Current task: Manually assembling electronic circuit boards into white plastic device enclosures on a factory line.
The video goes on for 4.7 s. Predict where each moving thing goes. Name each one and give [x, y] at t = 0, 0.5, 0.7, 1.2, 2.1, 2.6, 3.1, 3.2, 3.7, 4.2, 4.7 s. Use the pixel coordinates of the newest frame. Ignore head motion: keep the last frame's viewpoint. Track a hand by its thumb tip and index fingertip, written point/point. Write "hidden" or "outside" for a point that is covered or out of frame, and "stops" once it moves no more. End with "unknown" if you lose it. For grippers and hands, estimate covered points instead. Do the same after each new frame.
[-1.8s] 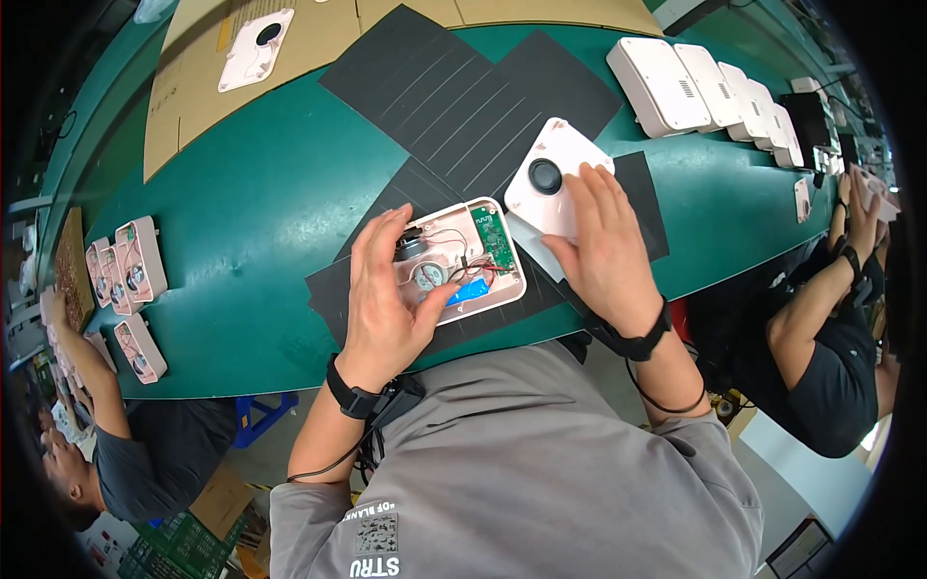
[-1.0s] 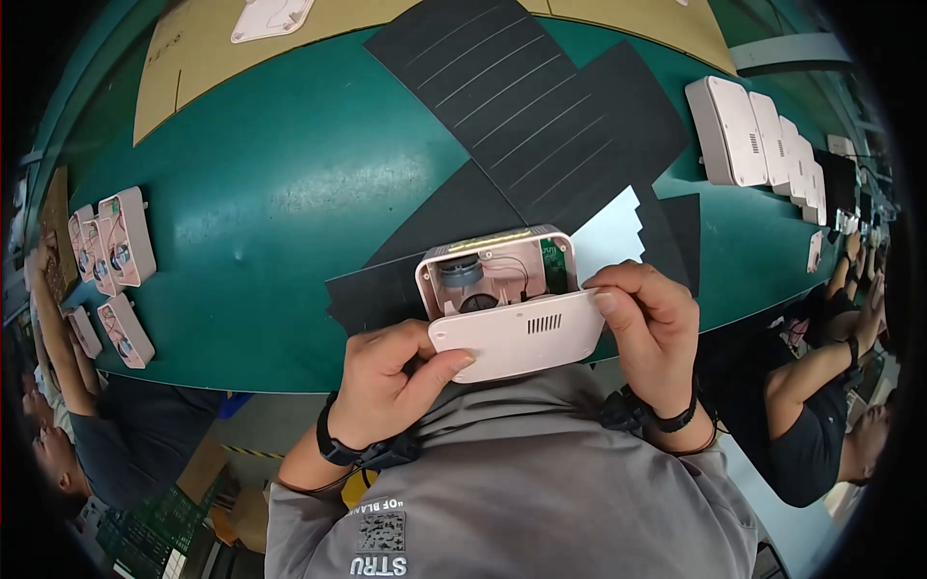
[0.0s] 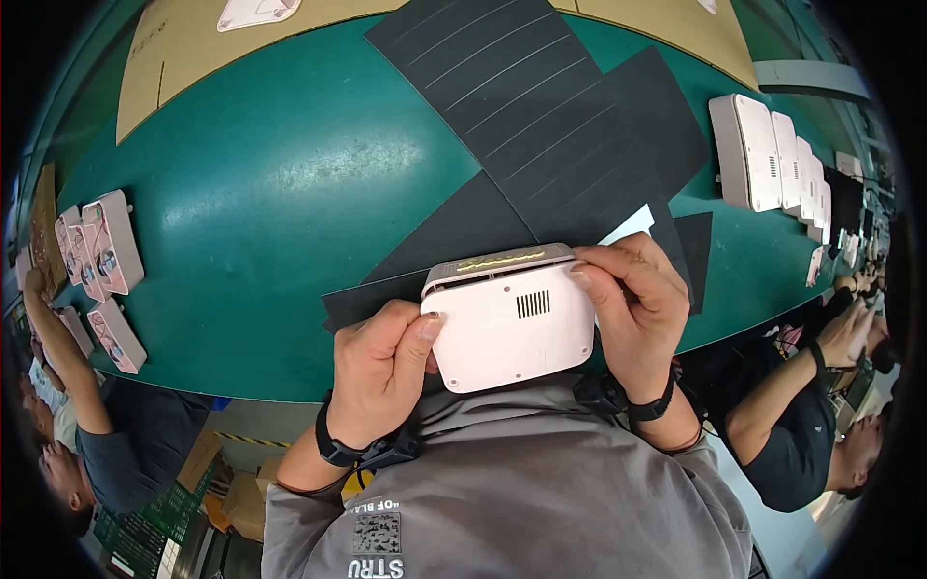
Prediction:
white enclosure base with circuit board and battery: [500, 266] [525, 302] [546, 319] [578, 347] [789, 263] stops
white enclosure lid with speaker grille: [510, 329] [542, 328] [587, 347] [624, 389] [807, 273] stops
white enclosure base with circuit board and battery: [114, 242] [114, 242] [114, 242] [114, 242] [114, 242] [115, 225] [458, 308] [491, 316] [504, 342] [496, 325] [501, 335]
left hand: [437, 313]/[433, 330] [521, 367]/[537, 290] [506, 367]/[510, 284] [497, 354]/[506, 272] [274, 331]/[236, 325] [131, 238]/[116, 237] [410, 344]/[411, 345] [429, 346]/[434, 344] [454, 347]/[456, 328] [472, 321]/[478, 298] [491, 352]/[498, 330]
right hand: [571, 271]/[580, 251] [552, 254]/[572, 232] [511, 295]/[546, 278] [511, 287]/[536, 267] [780, 276]/[762, 264] [641, 307]/[641, 296] [617, 320]/[616, 315] [620, 322]/[620, 317] [631, 322]/[635, 323] [610, 334]/[616, 336] [546, 387]/[547, 385]

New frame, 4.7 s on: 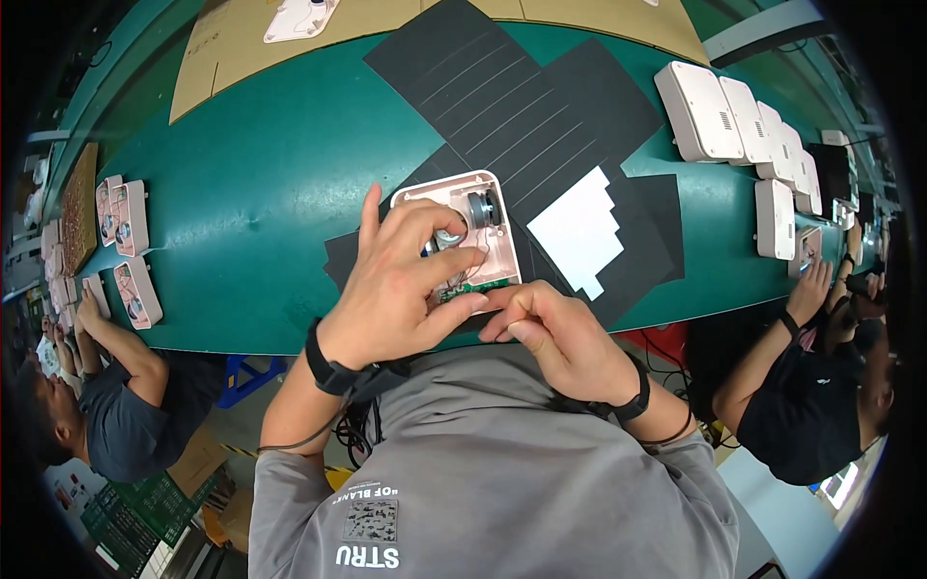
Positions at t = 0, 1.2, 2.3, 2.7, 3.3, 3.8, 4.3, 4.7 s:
left hand: [464, 293]/[468, 269] [460, 283]/[456, 277] [457, 277]/[456, 267] [498, 276]/[490, 269] [498, 276]/[487, 267] [495, 272]/[486, 270] [498, 282]/[484, 275] [494, 281]/[480, 276]
right hand: [514, 323]/[515, 320] [478, 272]/[478, 252] [485, 266]/[481, 257] [514, 269]/[507, 259] [517, 262]/[511, 257] [510, 260]/[510, 255] [512, 265]/[507, 264] [515, 268]/[513, 265]

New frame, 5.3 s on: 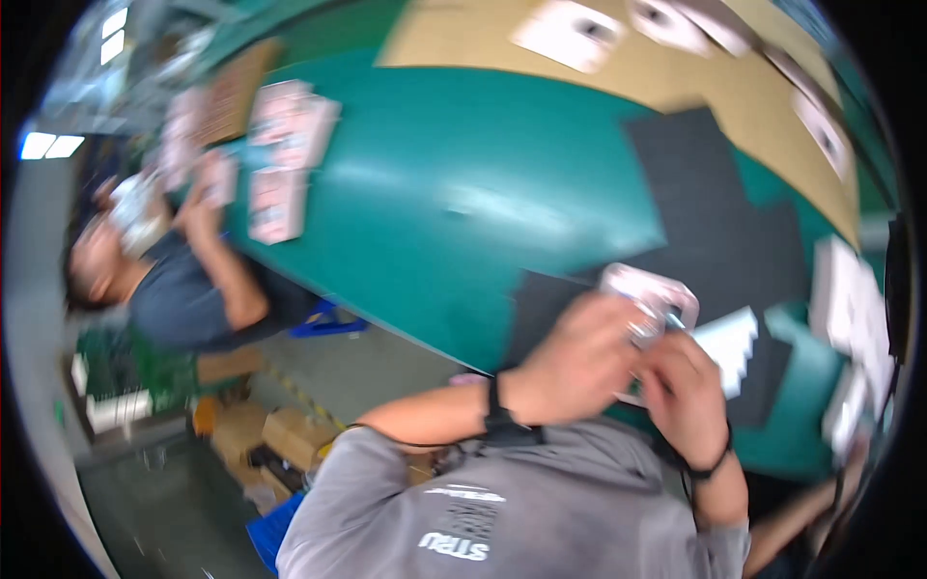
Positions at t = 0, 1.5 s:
left hand: [626, 367]/[633, 358] [607, 350]/[614, 347]
right hand: [646, 367]/[651, 364] [661, 360]/[668, 357]

